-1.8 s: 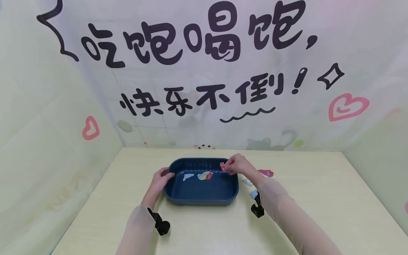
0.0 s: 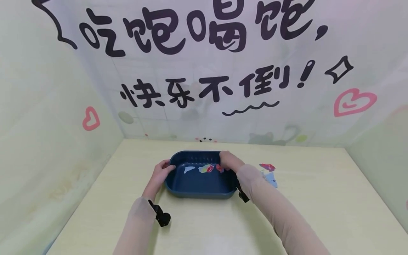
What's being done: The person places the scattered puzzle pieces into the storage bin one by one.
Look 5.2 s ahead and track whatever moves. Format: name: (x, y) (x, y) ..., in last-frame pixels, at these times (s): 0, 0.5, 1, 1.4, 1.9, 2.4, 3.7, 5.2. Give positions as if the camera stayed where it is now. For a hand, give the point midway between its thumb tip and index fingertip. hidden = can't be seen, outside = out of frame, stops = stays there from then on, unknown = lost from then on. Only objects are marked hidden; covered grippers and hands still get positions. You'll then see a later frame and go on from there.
right hand: (215, 163) (218, 163) (221, 160) (227, 157) (238, 158) (249, 161) (262, 166) (263, 166)

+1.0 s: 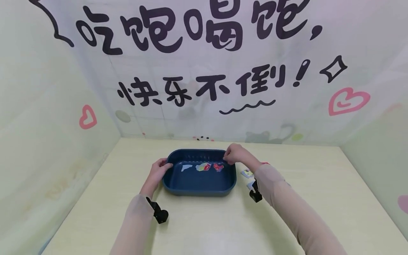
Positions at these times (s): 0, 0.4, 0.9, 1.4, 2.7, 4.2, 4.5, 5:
pink puzzle piece: (266, 164) (266, 164) (266, 164) (266, 164) (263, 165) (263, 164) (263, 162) (259, 158)
right hand: (217, 159) (224, 155) (235, 156) (245, 159) (259, 164) (260, 164) (259, 162) (255, 157)

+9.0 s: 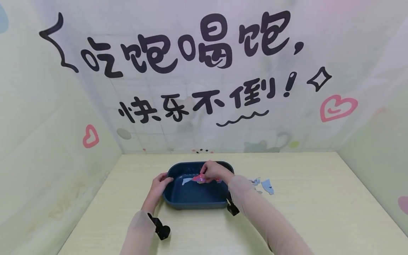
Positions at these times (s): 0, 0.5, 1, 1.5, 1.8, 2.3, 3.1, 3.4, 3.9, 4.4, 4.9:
pink puzzle piece: (200, 178) (193, 183) (189, 186) (187, 188) stops
right hand: (196, 176) (190, 180) (186, 183) (185, 184) (183, 183) (182, 184) (189, 181) (195, 182) (205, 177) (215, 171) (226, 167)

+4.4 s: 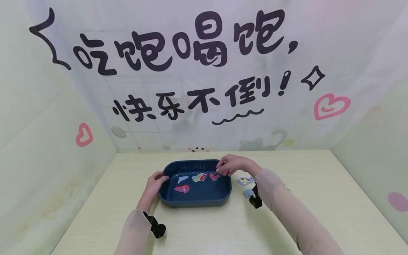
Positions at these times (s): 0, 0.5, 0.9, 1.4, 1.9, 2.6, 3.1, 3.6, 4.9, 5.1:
large light blue puzzle piece: (262, 184) (262, 184) (262, 184) (262, 184) (262, 184) (262, 183) (261, 181) (262, 179) (260, 174) (258, 172)
right hand: (211, 169) (222, 165) (233, 167) (243, 174) (254, 179) (255, 182) (255, 183) (256, 183) (253, 175) (252, 174)

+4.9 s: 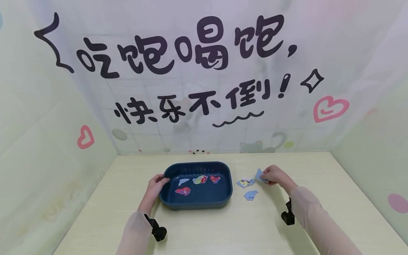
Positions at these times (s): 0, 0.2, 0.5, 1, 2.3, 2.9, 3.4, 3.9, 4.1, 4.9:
large light blue puzzle piece: (261, 176) (259, 174) (256, 172) (251, 167) (234, 163) (225, 164) (217, 167) (212, 172) (210, 174) (205, 180)
right hand: (254, 177) (253, 176) (249, 174) (244, 168) (227, 163) (218, 164) (212, 166) (206, 172) (204, 173) (200, 180)

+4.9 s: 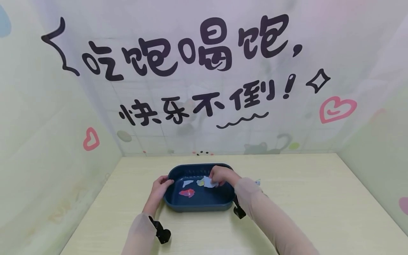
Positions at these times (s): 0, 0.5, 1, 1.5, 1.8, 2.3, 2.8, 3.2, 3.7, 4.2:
large light blue puzzle piece: (209, 182) (208, 186) (205, 190) stops
right hand: (204, 181) (202, 186) (199, 188) (198, 189) (197, 189) (197, 187) (200, 185) (203, 181) (208, 177) (211, 171)

